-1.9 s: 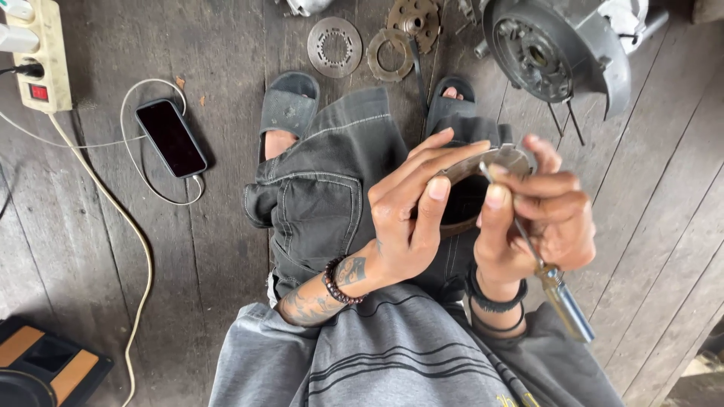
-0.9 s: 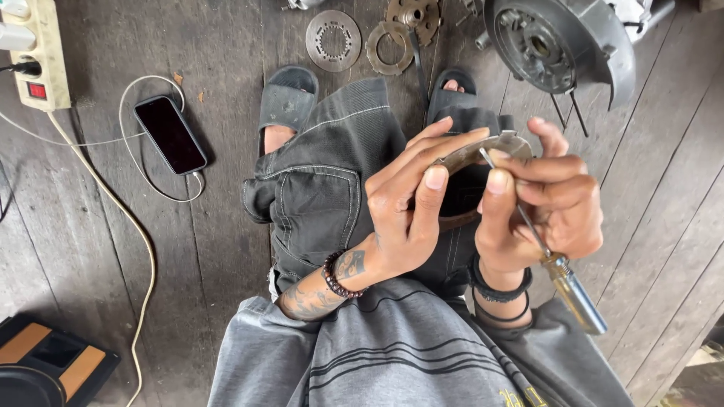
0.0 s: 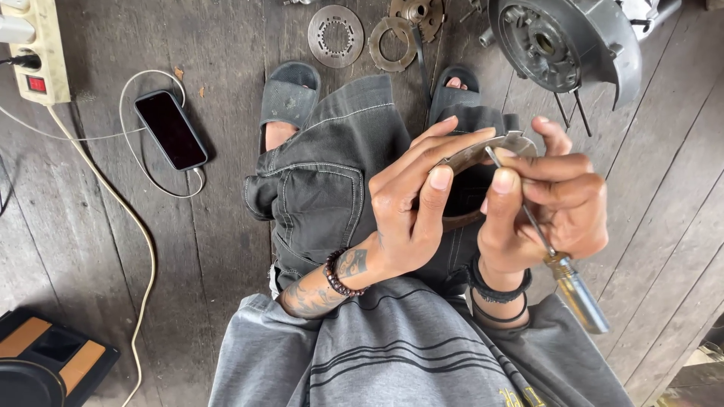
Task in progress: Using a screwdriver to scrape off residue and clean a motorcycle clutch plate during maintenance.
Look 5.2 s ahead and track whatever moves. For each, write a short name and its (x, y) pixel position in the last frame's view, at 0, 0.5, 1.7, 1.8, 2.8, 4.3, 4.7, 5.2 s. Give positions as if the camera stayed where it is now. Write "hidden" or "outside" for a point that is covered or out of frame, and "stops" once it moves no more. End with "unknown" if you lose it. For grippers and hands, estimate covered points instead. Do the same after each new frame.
screwdriver with clear blue and amber handle: (545, 243) (534, 252) (537, 245) (531, 250) (540, 244) (545, 249) (541, 251) (547, 244)

